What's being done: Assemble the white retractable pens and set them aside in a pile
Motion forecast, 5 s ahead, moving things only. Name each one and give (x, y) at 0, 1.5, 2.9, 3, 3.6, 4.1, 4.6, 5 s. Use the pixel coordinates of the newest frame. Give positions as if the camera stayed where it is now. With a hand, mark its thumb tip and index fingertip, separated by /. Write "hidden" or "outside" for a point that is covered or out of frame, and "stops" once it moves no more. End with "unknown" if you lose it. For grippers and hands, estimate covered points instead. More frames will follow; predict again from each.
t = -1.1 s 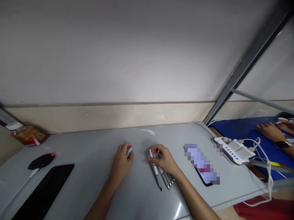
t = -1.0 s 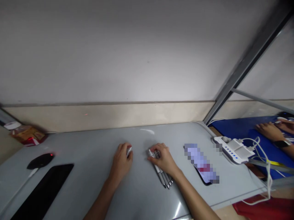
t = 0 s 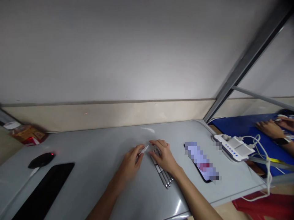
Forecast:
white retractable pen with grey grip: (141, 153) (144, 149) (144, 148) (145, 148) (144, 149) (142, 151) (142, 147) (143, 148)
left hand: (142, 154)/(144, 147) (138, 151)/(141, 151) (140, 150)/(143, 148) (140, 150)/(142, 148) (139, 151)/(141, 151) (136, 150)/(138, 156) (138, 150)/(140, 150) (139, 151)/(141, 150)
right hand: (151, 151)/(149, 143) (155, 144)/(154, 157) (156, 144)/(155, 150) (156, 144)/(156, 149) (154, 146)/(153, 158) (153, 150)/(150, 153) (153, 149)/(152, 143) (153, 150)/(152, 146)

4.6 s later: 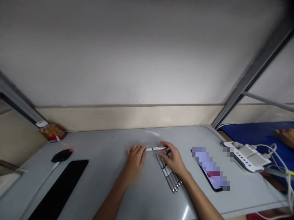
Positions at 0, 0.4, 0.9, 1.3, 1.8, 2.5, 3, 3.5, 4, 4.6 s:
right hand: (161, 152)/(159, 146) (161, 153)/(159, 148) (162, 153)/(160, 155) (160, 152)/(157, 151) (162, 155)/(160, 155) (163, 153)/(160, 153) (167, 148)/(163, 146) (162, 151)/(157, 147) (160, 153)/(158, 152) (162, 154)/(161, 154)

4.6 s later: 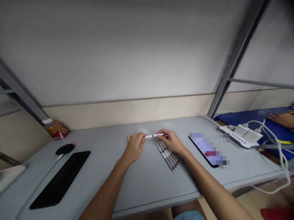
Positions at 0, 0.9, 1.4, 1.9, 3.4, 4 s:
white retractable pen with grey grip: (149, 136) (149, 136) (150, 137) (150, 137) (164, 140) (161, 143)
left hand: (145, 138)/(147, 140) (146, 139)/(147, 140) (147, 139)/(148, 141) (146, 139)/(147, 142) (142, 138)/(142, 140) (142, 140)/(141, 142)
right hand: (158, 136)/(158, 138) (159, 136)/(159, 134) (159, 135)/(160, 138) (157, 139)/(157, 137) (162, 127)/(160, 125) (158, 130)/(156, 131)

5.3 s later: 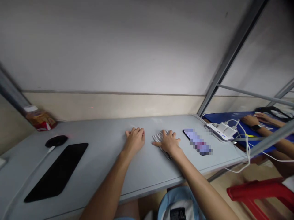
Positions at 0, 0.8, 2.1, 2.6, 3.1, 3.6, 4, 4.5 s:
bunch of white pens: (163, 145) (157, 141) (157, 128) (155, 126) (155, 128) (154, 137) (152, 142) (139, 146)
left hand: (143, 134)/(144, 136) (143, 135)/(144, 136) (156, 135)/(152, 124) (152, 131)/(151, 123) (150, 130)/(147, 125) (149, 129)/(143, 130) (151, 132)/(147, 137) (138, 135)/(134, 135)
right hand: (153, 143)/(163, 132) (160, 145)/(155, 131) (148, 132)/(149, 129) (143, 135)/(143, 135) (140, 144)/(139, 136) (139, 147)/(139, 142) (146, 142)/(144, 133) (151, 133)/(151, 129)

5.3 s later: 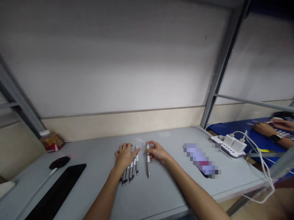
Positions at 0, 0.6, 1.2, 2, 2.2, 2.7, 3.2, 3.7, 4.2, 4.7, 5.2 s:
bunch of white pens: (130, 168) (127, 161) stops
white retractable pen with grey grip: (148, 159) (149, 155) (150, 144) (146, 147) (146, 145) (149, 149) (147, 151) stops
left hand: (138, 149)/(133, 147) (140, 153)/(140, 151) (148, 148)/(149, 147) (141, 147)/(142, 153) (142, 147)/(143, 151) (147, 151)/(148, 152) (145, 151)/(146, 155) (146, 151)/(147, 155) (146, 151)/(147, 155) (146, 152)/(146, 157) (148, 153)/(149, 154)
right hand: (146, 152)/(146, 145) (150, 143)/(152, 145) (156, 141)/(160, 142) (154, 144)/(157, 151) (153, 146)/(152, 145) (152, 151)/(150, 149) (148, 152)/(147, 153) (150, 152)/(147, 151) (150, 152)/(147, 152) (151, 153)/(148, 152) (153, 151)/(149, 151)

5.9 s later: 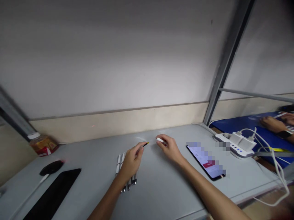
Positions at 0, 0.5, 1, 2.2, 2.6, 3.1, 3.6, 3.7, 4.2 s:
white retractable pen with grey grip: (147, 144) (150, 149) (150, 152) (149, 153) (149, 152) (150, 153) (149, 152) stops
left hand: (144, 148)/(147, 144) (147, 153)/(150, 151) (147, 154)/(148, 157) (147, 155)/(148, 157) (147, 155)/(148, 157) (148, 156)/(149, 158) (147, 155)/(148, 158) (147, 155)/(147, 158) (141, 154)/(143, 159)
right hand: (158, 141)/(156, 140) (154, 152)/(149, 146) (151, 153)/(147, 152) (153, 153)/(152, 153) (153, 152)/(152, 152) (154, 155)/(153, 153) (156, 153)/(154, 153) (155, 152)/(153, 154) (154, 152)/(152, 155)

